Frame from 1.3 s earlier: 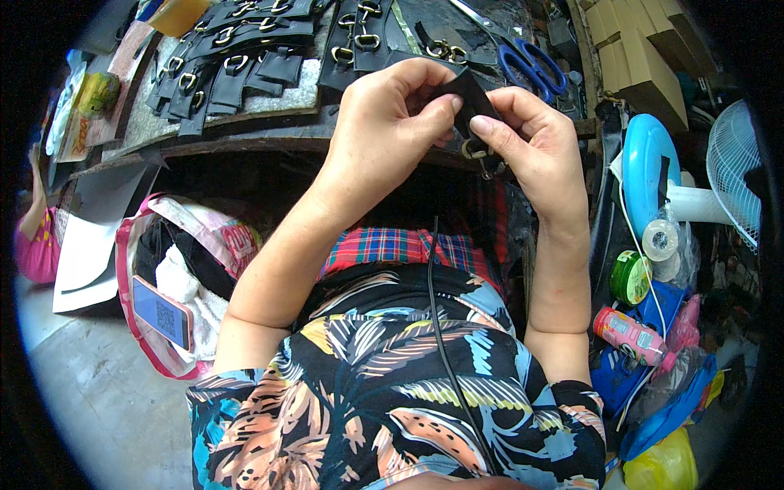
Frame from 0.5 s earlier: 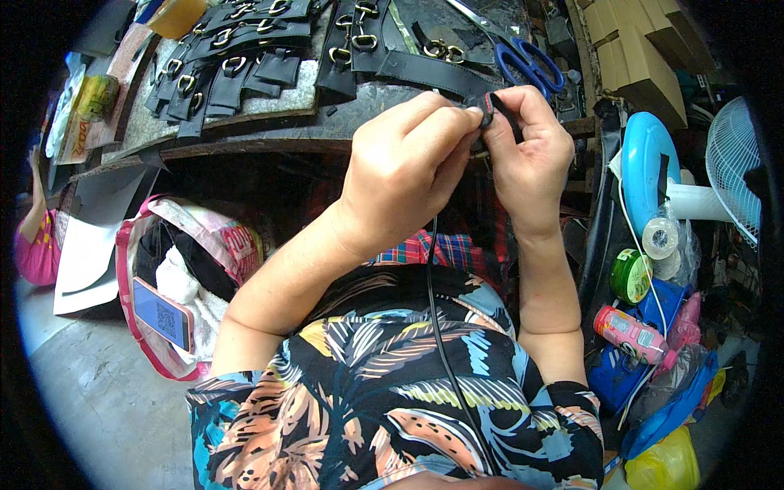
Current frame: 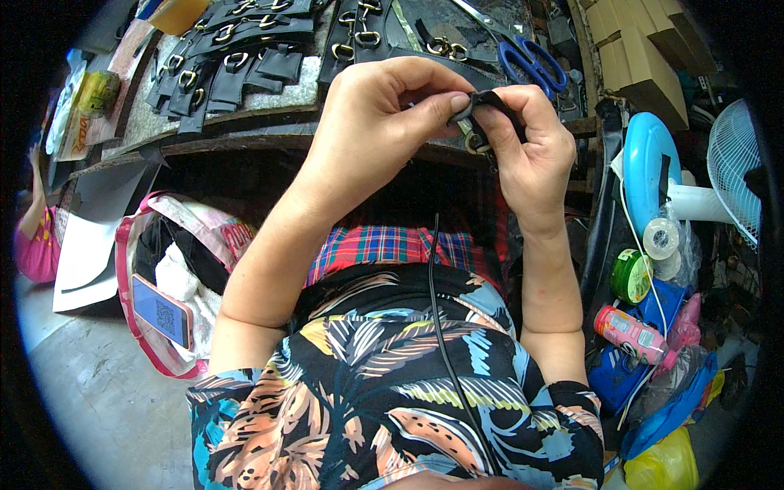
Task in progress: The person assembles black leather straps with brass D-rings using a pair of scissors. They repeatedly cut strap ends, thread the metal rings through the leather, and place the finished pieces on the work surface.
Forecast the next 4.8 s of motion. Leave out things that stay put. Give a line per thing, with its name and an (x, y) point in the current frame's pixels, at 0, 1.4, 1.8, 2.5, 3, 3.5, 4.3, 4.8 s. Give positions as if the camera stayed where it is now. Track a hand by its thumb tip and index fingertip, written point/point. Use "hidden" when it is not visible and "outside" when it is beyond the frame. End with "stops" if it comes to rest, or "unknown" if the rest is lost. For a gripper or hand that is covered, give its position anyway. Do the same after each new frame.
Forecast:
black leather strap with brass D-ring horsebit: (479, 116) (462, 129) (476, 135) (477, 133) (479, 130) (477, 131) (432, 125) (435, 126)
left hand: (457, 100)/(463, 89) (456, 149)/(481, 136) (454, 146)/(468, 136) (455, 137)/(463, 132) (454, 138)/(469, 132) (456, 140)/(473, 124) (377, 127)/(386, 115) (376, 137)/(359, 107)
right hand: (470, 104)/(481, 91) (494, 129)/(503, 142) (502, 144)/(508, 134) (491, 131)/(503, 138) (493, 131)/(510, 134) (497, 130)/(501, 123) (451, 135)/(457, 109) (479, 149)/(475, 115)

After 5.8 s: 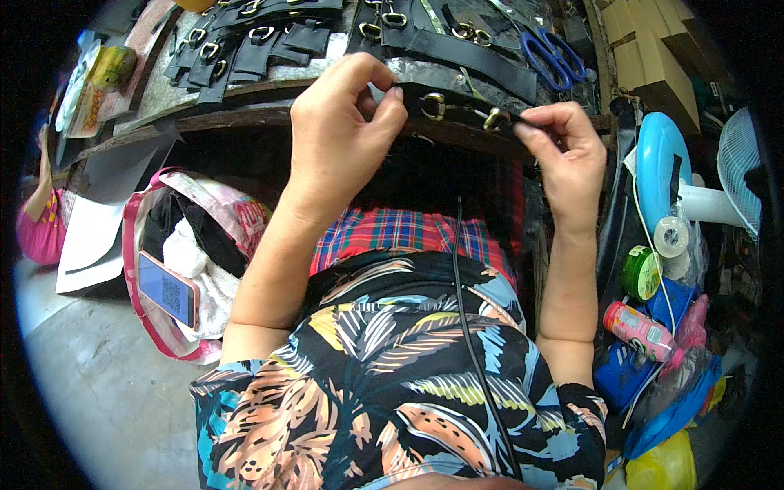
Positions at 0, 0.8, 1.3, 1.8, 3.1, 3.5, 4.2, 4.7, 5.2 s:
black leather strap with brass D-ring horsebit: (463, 113) (477, 106) (475, 110) (510, 100) (506, 132) (514, 132) (534, 133) (476, 101) (494, 109)
left hand: (392, 93)/(389, 86) (431, 115)/(441, 103) (425, 108)/(432, 86) (487, 104)/(489, 100) (477, 153)/(477, 134) (484, 135)/(488, 128) (494, 145)/(494, 126) (417, 94)/(422, 78) (467, 138)/(493, 98)
right hand: (515, 124)/(523, 113) (511, 111)/(513, 98) (514, 132)/(521, 106) (509, 126)/(502, 113) (497, 141)/(503, 110) (534, 120)/(522, 103) (590, 168)/(561, 56) (528, 131)/(523, 80) (515, 144)/(515, 118)

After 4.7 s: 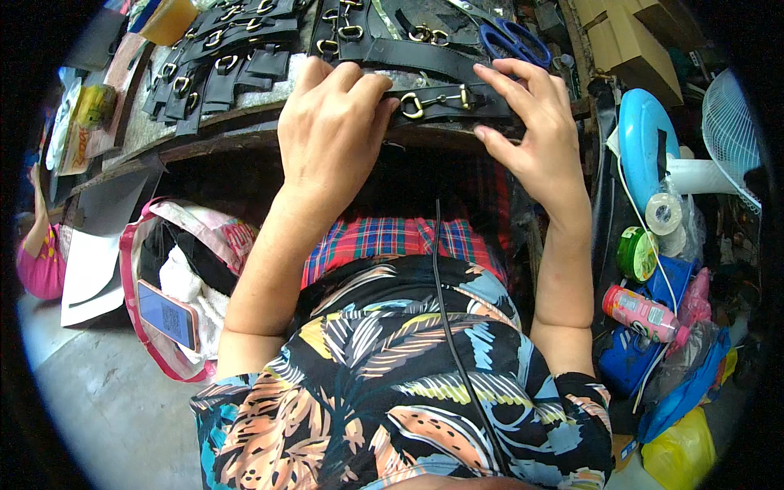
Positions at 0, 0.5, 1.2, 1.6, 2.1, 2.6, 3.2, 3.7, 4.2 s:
black leather strap with brass D-ring horsebit: (440, 102) (460, 108) (436, 107) (441, 108) (439, 108) (419, 109) (419, 108) (418, 107) (439, 105)
left hand: (381, 103)/(383, 87) (437, 139)/(457, 96) (381, 137)/(397, 113) (389, 134)/(411, 106) (389, 127)/(408, 100) (359, 123)/(361, 105) (359, 107)/(360, 97) (368, 125)/(374, 103) (385, 131)/(403, 101)
right hand: (498, 125)/(485, 74) (486, 140)/(482, 114) (492, 106)/(516, 110) (500, 107)/(513, 89) (466, 115)/(462, 100) (426, 127)/(414, 113) (426, 126)/(419, 114) (425, 122)/(420, 111) (490, 118)/(489, 110)

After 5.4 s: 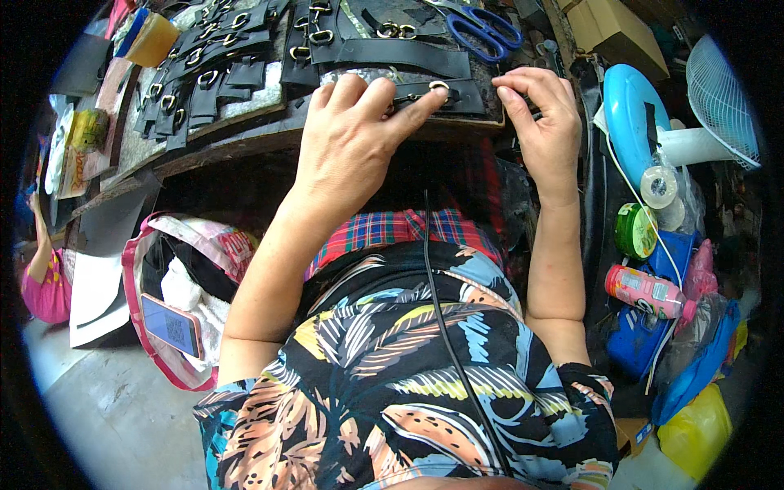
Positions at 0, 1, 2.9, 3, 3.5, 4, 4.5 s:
left hand: (389, 124)/(438, 94) (392, 124)/(434, 98) (382, 110)/(380, 90) (381, 110)/(379, 91) (330, 110)/(338, 92) (340, 120)/(340, 91) (368, 124)/(363, 94)
right hand: (500, 89)/(499, 79) (479, 92)/(481, 86) (443, 105)/(445, 84) (443, 107)/(445, 87) (452, 103)/(454, 81) (489, 111)/(485, 96) (484, 99)/(492, 91)

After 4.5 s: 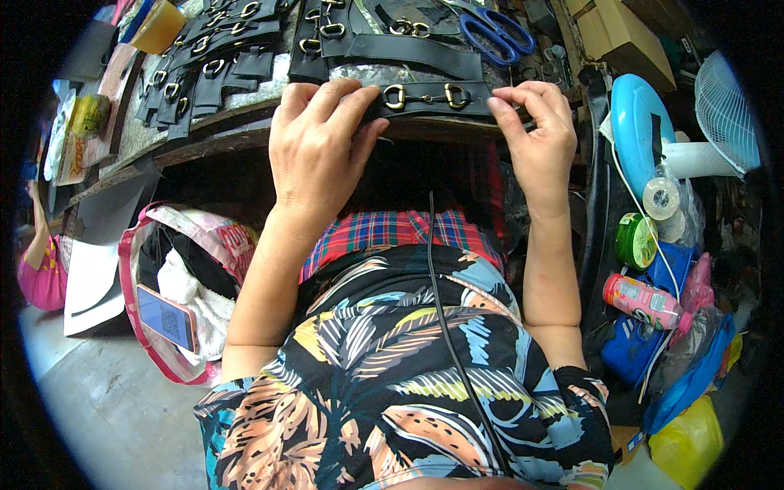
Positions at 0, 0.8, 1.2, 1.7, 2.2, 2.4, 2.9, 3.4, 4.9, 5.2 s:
black leather strap with brass D-ring horsebit: (426, 98) (425, 98) (443, 115) (457, 108) (440, 87) (435, 122) (452, 98) (453, 98) (401, 99) (388, 103)
left hand: (376, 121)/(372, 91) (374, 120)/(370, 78) (380, 131)/(376, 114) (414, 119)/(415, 108) (382, 107)/(392, 99) (366, 106)/(367, 96) (441, 113)/(438, 89) (443, 108)/(439, 89) (333, 113)/(329, 93) (353, 116)/(360, 91)
right hand: (494, 102)/(502, 95) (483, 107)/(499, 94) (500, 111)/(512, 92) (464, 142)/(455, 123) (477, 133)/(470, 115) (498, 117)/(496, 91) (470, 95)/(477, 79) (473, 91)/(474, 75) (422, 106)/(414, 88) (381, 107)/(382, 90)

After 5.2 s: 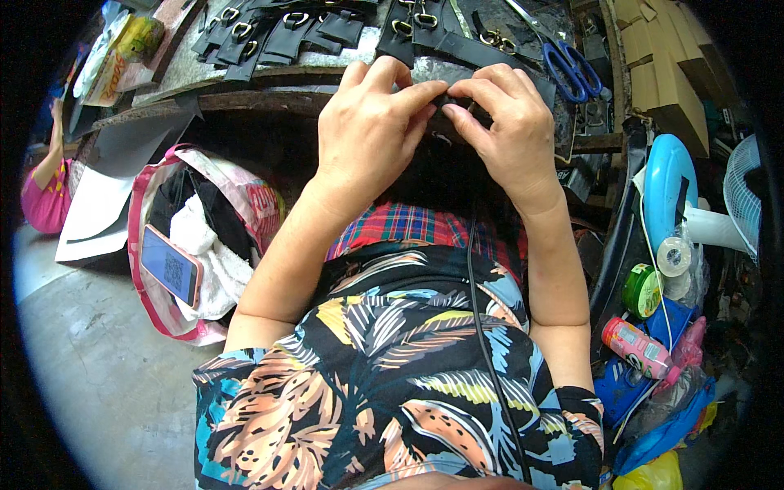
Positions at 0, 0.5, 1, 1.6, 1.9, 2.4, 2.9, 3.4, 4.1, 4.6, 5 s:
black leather strap with brass D-ring horsebit: (461, 105) (462, 107) (453, 103) (493, 113) (491, 112) (492, 112) (475, 115) (479, 115) (475, 112) (492, 114) (482, 119)
left hand: (425, 108)/(437, 85) (426, 110)/(439, 87) (420, 106)/(422, 73) (431, 122)/(447, 103) (427, 112)/(428, 79) (427, 112)/(424, 71) (415, 107)/(437, 81) (425, 100)/(443, 69) (419, 93)/(441, 55) (431, 108)/(442, 78) (432, 106)/(432, 85)
right hand: (453, 107)/(459, 91) (459, 107)/(465, 95) (453, 111)/(459, 95) (555, 129)/(559, 121) (552, 130)/(556, 120) (538, 131)/(545, 109) (467, 122)/(474, 103) unknown

